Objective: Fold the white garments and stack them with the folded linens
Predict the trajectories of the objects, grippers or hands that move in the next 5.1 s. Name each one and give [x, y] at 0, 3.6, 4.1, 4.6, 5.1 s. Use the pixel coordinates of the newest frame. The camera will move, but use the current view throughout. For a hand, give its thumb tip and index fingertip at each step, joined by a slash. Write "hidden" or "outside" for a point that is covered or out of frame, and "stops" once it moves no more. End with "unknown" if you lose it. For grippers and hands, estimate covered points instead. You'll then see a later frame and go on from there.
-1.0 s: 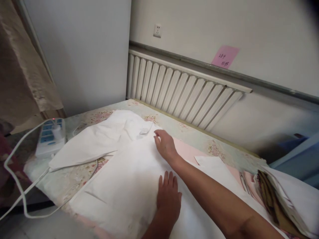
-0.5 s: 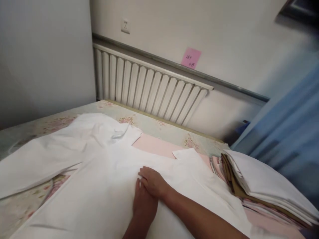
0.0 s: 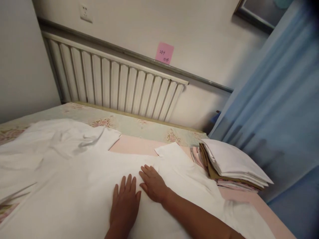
left hand: [137, 192]/[135, 178] [165, 222]/[162, 204] stops

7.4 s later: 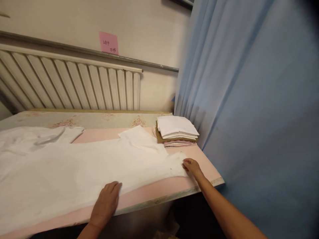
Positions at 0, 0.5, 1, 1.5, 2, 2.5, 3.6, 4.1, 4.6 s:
left hand: [117, 192]/[122, 184] [117, 191]/[122, 184] [117, 191]/[121, 191] [117, 193]/[121, 189] [114, 193]/[119, 191] [122, 190]/[124, 188] [116, 189]/[118, 188] [118, 187]/[118, 189] [116, 192]/[116, 193]

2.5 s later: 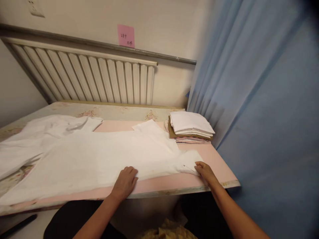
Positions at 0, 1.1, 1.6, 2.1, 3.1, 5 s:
white short-sleeved garment: [110, 158] [111, 158] [111, 158] [111, 159] [119, 161] hidden
left hand: [136, 176]/[138, 175] [131, 175]/[132, 175] [132, 174]/[133, 175] [131, 177]/[131, 178] [118, 177]/[119, 166] unknown
right hand: [196, 166]/[195, 166] [194, 165]/[191, 165] [192, 161]/[192, 164] [194, 165]/[196, 167] [157, 177]/[156, 167] [157, 178]/[155, 168]

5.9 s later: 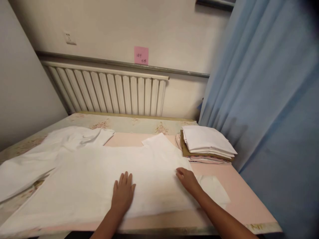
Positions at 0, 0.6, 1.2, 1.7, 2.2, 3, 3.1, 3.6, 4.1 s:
left hand: [131, 184]/[130, 174] [141, 174]/[141, 165] [141, 174]/[140, 165] [140, 173]/[140, 165] [139, 172]/[139, 166] [140, 173]/[139, 166] [140, 172]/[139, 166] [151, 180]/[148, 173] [146, 184]/[150, 180]
right hand: [178, 174]/[175, 171] [166, 139]/[168, 140] [165, 130]/[165, 132] [164, 193]/[159, 190] [178, 166]/[180, 169] [181, 167]/[181, 167] [179, 169]/[179, 168] stops

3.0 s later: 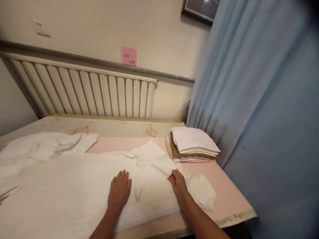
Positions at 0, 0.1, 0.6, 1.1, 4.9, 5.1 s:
left hand: [129, 180]/[128, 173] [129, 180]/[129, 173] [141, 187]/[139, 180] [136, 192]/[140, 187] [134, 155]/[136, 154] [134, 155]/[135, 154]
right hand: [171, 170]/[172, 170] [170, 172]/[170, 171] [171, 173]/[169, 172] [170, 172]/[170, 172] [159, 185]/[155, 175] [160, 184]/[155, 175]

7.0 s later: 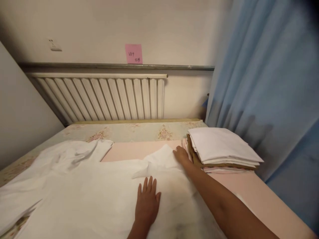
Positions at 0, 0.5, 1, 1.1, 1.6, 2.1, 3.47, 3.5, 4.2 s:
white short-sleeved garment: [126, 202] [127, 202] [126, 206] [125, 207] [124, 212] [123, 210] [126, 207] stops
left hand: [157, 192]/[156, 180] [157, 192]/[156, 180] [157, 193]/[156, 180] [155, 194]/[156, 181] [154, 193]/[156, 181] [156, 191]/[155, 181] [158, 166]/[158, 159] [162, 169]/[162, 162] [146, 173]/[142, 164]
right hand: [175, 151]/[176, 150] [173, 147]/[175, 146] [173, 175]/[171, 177] [171, 203]/[170, 205] [194, 180]/[189, 177] [194, 175]/[190, 173] [175, 186]/[171, 176] stops

